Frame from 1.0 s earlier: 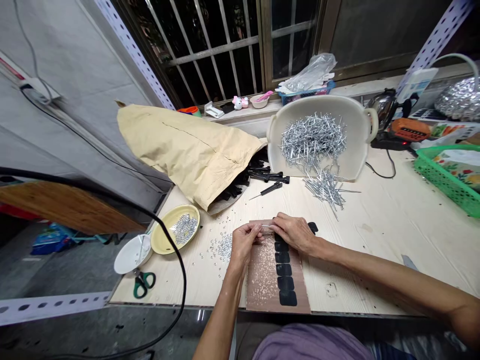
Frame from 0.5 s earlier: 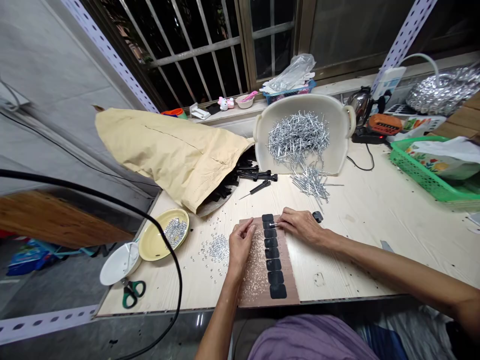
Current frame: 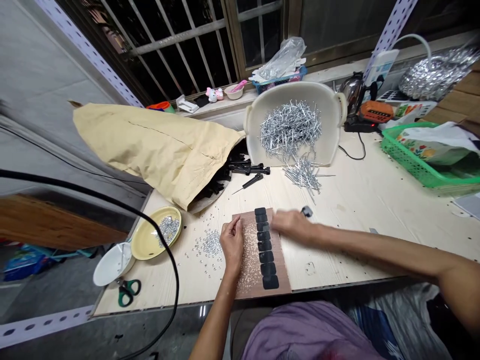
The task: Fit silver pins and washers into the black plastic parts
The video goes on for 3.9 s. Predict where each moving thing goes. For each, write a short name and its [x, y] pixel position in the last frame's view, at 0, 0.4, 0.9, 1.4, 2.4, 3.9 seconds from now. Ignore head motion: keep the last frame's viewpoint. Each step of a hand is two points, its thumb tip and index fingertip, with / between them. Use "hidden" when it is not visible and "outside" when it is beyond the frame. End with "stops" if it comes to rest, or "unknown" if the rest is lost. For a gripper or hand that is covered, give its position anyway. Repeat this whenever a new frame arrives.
black plastic part with silver pin: [289, 219] [288, 227] [302, 231] [301, 222] stops
black plastic part with silver pin: [252, 181] [252, 181] [252, 181] [246, 185] [245, 215] [268, 216]
left hand: [241, 222]/[240, 216] [241, 222]/[241, 216] [240, 223]/[241, 219] [219, 223]/[221, 218] [209, 222]/[213, 223] [237, 219]/[239, 219]
right hand: [275, 235]/[276, 241] [273, 230]/[276, 235] [290, 241]/[291, 243] [241, 191]/[239, 190] [232, 218]/[226, 215] [250, 219]/[252, 220]

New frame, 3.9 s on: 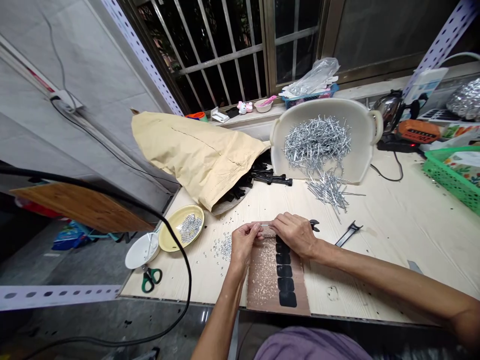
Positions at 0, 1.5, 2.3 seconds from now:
black plastic part with silver pin: [291, 227] [312, 227] [310, 236]
left hand: [261, 224]/[262, 225] [278, 233]/[279, 228] [283, 229]/[281, 231]
right hand: [274, 227]/[274, 228] [295, 226]/[297, 227] [295, 235]/[288, 230]

